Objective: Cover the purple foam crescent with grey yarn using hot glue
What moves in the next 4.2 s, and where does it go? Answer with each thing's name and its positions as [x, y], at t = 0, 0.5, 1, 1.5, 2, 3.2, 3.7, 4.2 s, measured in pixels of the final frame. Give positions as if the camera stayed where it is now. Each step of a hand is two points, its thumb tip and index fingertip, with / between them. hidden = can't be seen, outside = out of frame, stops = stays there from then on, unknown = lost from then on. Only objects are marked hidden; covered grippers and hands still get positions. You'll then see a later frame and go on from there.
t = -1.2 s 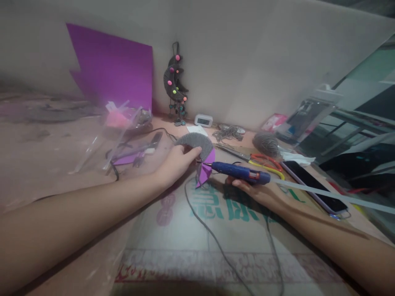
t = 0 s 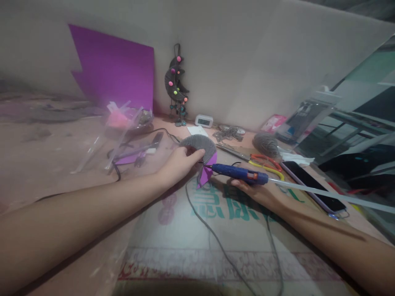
blue hot glue gun: [240, 173] [241, 173] [241, 172] [242, 169] [243, 168] [244, 164] [246, 161] [250, 156]
right hand: [229, 179]/[235, 181] [230, 178]/[237, 179] [230, 178]/[238, 180] [234, 174]/[243, 178] [235, 172]/[242, 176] [238, 167]/[244, 169] [239, 164]/[240, 163] [246, 158]/[241, 170]

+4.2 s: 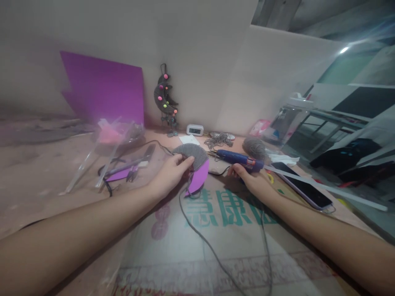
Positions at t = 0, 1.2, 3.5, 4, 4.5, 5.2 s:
purple foam crescent partly wrapped in grey yarn: [201, 160] [201, 162] [202, 165] [203, 165] [198, 159] [191, 150]
blue hot glue gun: [239, 160] hidden [211, 138] stops
grey yarn strand: [212, 251] [212, 251] [212, 251] [212, 251] [212, 251] [194, 228]
left hand: [195, 158]/[190, 168] [198, 161]/[192, 169] [201, 164]/[193, 174] [200, 164]/[193, 173] [195, 157]/[190, 168] [187, 147]/[188, 158]

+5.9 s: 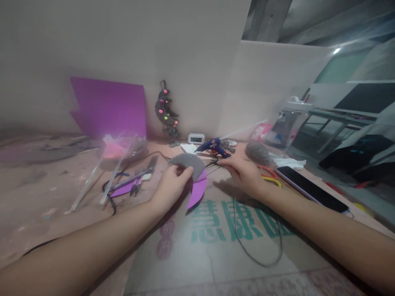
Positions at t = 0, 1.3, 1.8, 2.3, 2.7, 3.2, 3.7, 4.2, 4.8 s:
purple foam crescent partly wrapped in grey yarn: [198, 170] [201, 174] [205, 177] [204, 175] [206, 176] [207, 174] [205, 175] stops
left hand: [194, 168]/[193, 172] [196, 171]/[194, 177] [200, 175]/[198, 185] [200, 170]/[194, 177] [207, 174]/[199, 181] [209, 181]/[204, 186] [209, 186]/[209, 180] [206, 178]/[204, 182] [202, 172]/[200, 181]
right hand: [224, 166]/[218, 164] [213, 175]/[214, 178] [213, 173]/[213, 176] [221, 165]/[214, 158] [210, 177]/[217, 189] [212, 172]/[221, 185] [210, 176]/[221, 190] [212, 175]/[218, 190] [211, 177]/[212, 179]

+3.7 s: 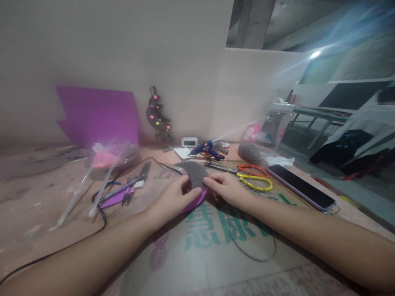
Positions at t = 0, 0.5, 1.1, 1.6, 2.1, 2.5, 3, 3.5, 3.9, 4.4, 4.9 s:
left hand: [202, 189]/[202, 183] [199, 181]/[197, 186] [194, 176]/[193, 185] [195, 177]/[193, 185] [196, 178]/[191, 188] [196, 177]/[185, 187] [197, 178]/[187, 188] [198, 181]/[191, 193] [197, 180]/[191, 191] [197, 182]/[191, 193] [195, 175]/[189, 188]
right hand: [202, 179]/[214, 193] [204, 178]/[211, 192] [204, 180]/[204, 182] [206, 177]/[205, 179] [207, 175]/[207, 178] [212, 170]/[210, 168] [201, 186]/[204, 193] [201, 183]/[208, 192] [202, 180]/[208, 188] [203, 178]/[209, 189] [201, 182]/[206, 190]

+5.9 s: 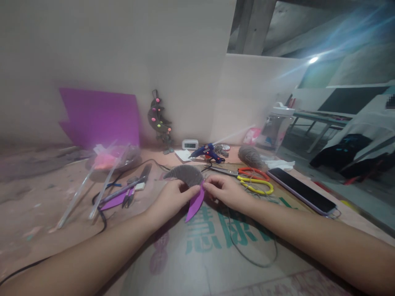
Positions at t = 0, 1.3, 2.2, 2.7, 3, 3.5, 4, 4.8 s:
right hand: [203, 186]/[207, 194] [202, 188]/[207, 197] [202, 188]/[208, 197] [202, 185]/[208, 194] [202, 186]/[208, 195] [202, 186]/[207, 191] [203, 180]/[209, 191] [206, 175]/[209, 183]

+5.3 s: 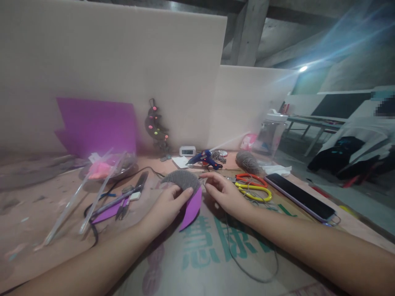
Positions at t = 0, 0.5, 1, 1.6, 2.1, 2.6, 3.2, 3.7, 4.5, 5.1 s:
purple foam crescent partly wrapped in grey yarn: [194, 187] [194, 184] [198, 178] [196, 183] [190, 185] [187, 181] [186, 180] [190, 184] [191, 188] [191, 188]
grey yarn strand: [230, 253] [231, 254] [230, 251] [229, 250] [230, 253] [228, 241] [227, 238] [232, 253] stops
left hand: [194, 187]/[188, 200] [192, 186]/[182, 200] [192, 184]/[189, 189] [195, 190]/[194, 198] [187, 186]/[188, 198] [186, 183]/[184, 195] [186, 179]/[185, 190] [189, 183]/[189, 193] stops
right hand: [206, 185]/[201, 178] [202, 190]/[206, 198] [205, 189]/[206, 193] [210, 188]/[212, 190] [206, 196]/[207, 198] [206, 190]/[206, 193] [212, 173]/[214, 176] [209, 176]/[213, 182] [208, 176]/[212, 182] [207, 177]/[208, 182]

